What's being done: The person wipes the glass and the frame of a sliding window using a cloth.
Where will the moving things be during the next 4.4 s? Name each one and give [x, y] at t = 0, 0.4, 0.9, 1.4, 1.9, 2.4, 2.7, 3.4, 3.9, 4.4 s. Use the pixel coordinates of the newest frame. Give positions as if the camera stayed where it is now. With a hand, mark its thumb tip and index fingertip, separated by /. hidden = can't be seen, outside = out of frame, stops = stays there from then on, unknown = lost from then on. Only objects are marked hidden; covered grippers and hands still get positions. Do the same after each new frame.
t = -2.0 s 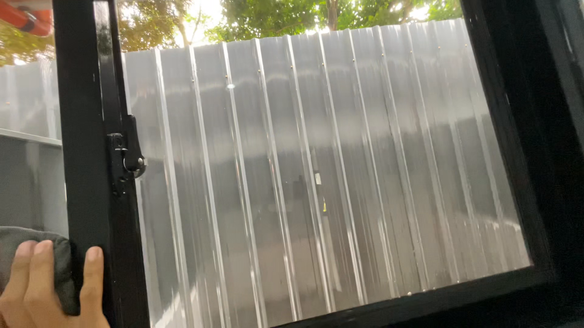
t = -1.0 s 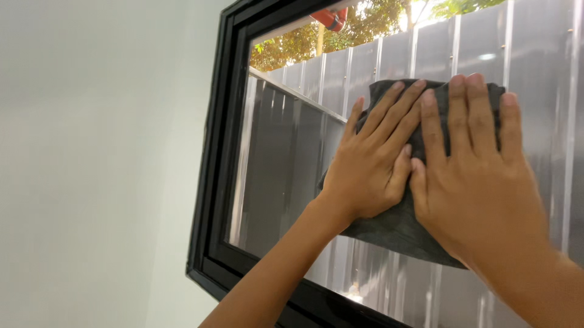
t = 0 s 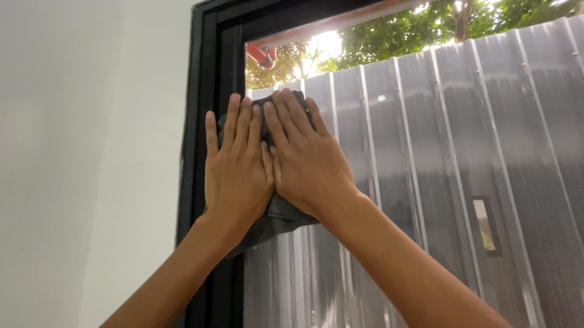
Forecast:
dark gray cloth: [266, 169] [360, 156] [507, 63] [507, 13] [386, 36] [318, 72] [316, 109] [412, 121] [544, 130] [519, 209]
left hand: [266, 150]/[260, 111] [367, 136]/[349, 87] [535, 16]/outside outside [400, 14]/[388, 16] [317, 50]/[312, 27] [322, 98]/[311, 63] [421, 114]/[403, 71] [568, 123]/[548, 71] [518, 216]/[532, 157]
right hand: [269, 152]/[268, 110] [375, 139]/[366, 90] [527, 42]/outside outside [416, 23]/[422, 35] [320, 46]/[331, 33] [326, 93]/[328, 49] [428, 108]/[423, 57] [563, 119]/[567, 60] [525, 216]/[549, 150]

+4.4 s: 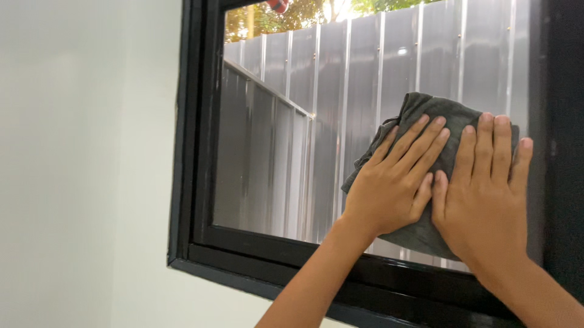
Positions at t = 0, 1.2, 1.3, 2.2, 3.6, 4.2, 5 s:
dark gray cloth: [433, 175] [287, 188] [287, 191] [426, 233] [436, 226] [513, 65] outside
left hand: [429, 180]/[448, 137] [288, 193]/[290, 158] [289, 197]/[292, 162] [445, 238]/[434, 192] [460, 237]/[456, 192] [550, 50]/outside outside
right hand: [439, 180]/[470, 132] [297, 191]/[300, 156] [298, 196]/[300, 161] [450, 234]/[448, 194] [462, 228]/[456, 197] [548, 48]/outside outside

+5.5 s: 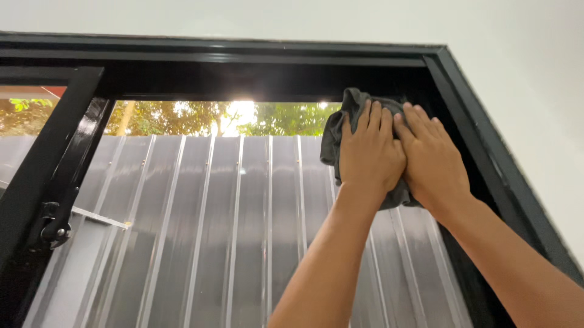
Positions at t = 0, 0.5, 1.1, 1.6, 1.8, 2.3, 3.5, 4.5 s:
dark gray cloth: [379, 150] [304, 140] [190, 184] [187, 236] [226, 244] [355, 233] [154, 290] outside
left hand: [399, 140]/[390, 110] [308, 133]/[316, 99] [193, 178]/[189, 137] [199, 233]/[184, 180] [242, 240]/[222, 184] [364, 234]/[359, 184] [150, 294]/[170, 234] outside/[255, 271]
right hand: [400, 151]/[394, 117] [313, 142]/[327, 106] [201, 182]/[206, 141] [204, 230]/[204, 183] [246, 238]/[241, 191] [372, 239]/[375, 194] [162, 301]/[182, 244] outside/[265, 280]

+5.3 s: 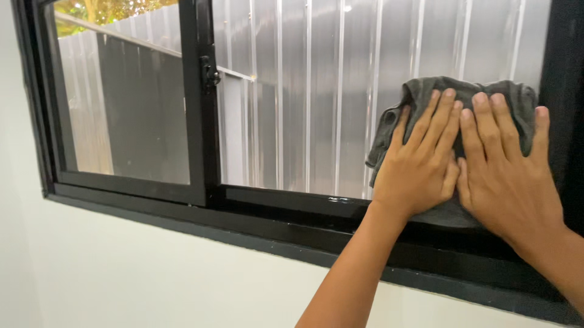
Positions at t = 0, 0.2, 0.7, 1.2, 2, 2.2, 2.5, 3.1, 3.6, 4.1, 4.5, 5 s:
dark gray cloth: [454, 150] [445, 150] [391, 144] [308, 144] [358, 130] [429, 118] [488, 106] [429, 103] [323, 94] [336, 125] [432, 97] [465, 115]
left hand: [455, 166]/[460, 110] [442, 162]/[453, 112] [386, 153]/[393, 110] [304, 150]/[305, 113] [366, 136]/[357, 91] [436, 127]/[432, 73] [487, 115]/[502, 57] [425, 109]/[450, 63] [321, 96]/[326, 55] [341, 125]/[329, 87] [447, 100]/[434, 48] [476, 129]/[508, 74]
right hand: [464, 167]/[464, 115] [453, 164]/[454, 117] [392, 156]/[394, 114] [314, 156]/[305, 116] [370, 136]/[361, 100] [438, 130]/[436, 82] [497, 122]/[510, 69] [433, 119]/[454, 74] [327, 102]/[333, 60] [346, 128]/[336, 93] [450, 102]/[442, 62] [470, 143]/[495, 94]

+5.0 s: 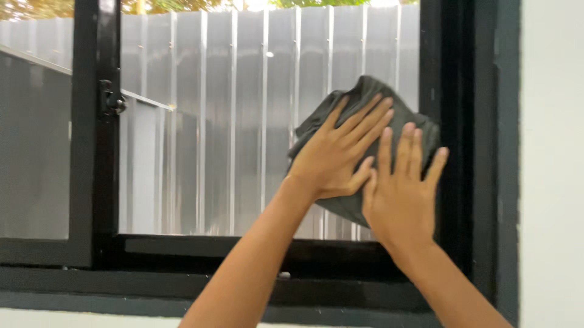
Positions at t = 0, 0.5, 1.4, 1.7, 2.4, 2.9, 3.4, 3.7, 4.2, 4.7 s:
dark gray cloth: [365, 153] [325, 198] [258, 82] [249, 77] [380, 51] outside outside [230, 11] [220, 63] [338, 77]
left hand: [375, 167]/[395, 119] [332, 211]/[355, 168] [263, 85]/[253, 39] [256, 74]/[242, 30] [393, 47]/outside outside outside outside [222, 52]/[204, 12] [350, 71]/[340, 30]
right hand: [372, 180]/[387, 135] [337, 231]/[348, 187] [259, 68]/[273, 43] [246, 49]/[249, 24] [403, 38]/outside outside outside outside [223, 43]/[219, 5] [356, 63]/[351, 33]

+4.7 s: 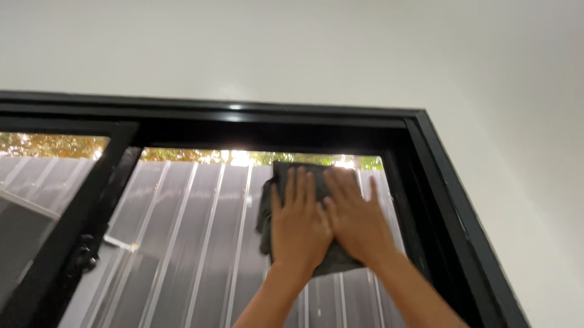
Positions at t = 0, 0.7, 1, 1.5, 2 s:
dark gray cloth: [313, 217] [321, 237] [262, 217] [185, 210] [235, 267]
left hand: [323, 211]/[313, 178] [324, 234]/[332, 200] [261, 213]/[266, 178] [186, 202]/[186, 169] [246, 260]/[239, 214]
right hand: [328, 205]/[323, 181] [335, 231]/[348, 203] [273, 208]/[286, 176] [202, 194]/[210, 161] [258, 257]/[260, 215]

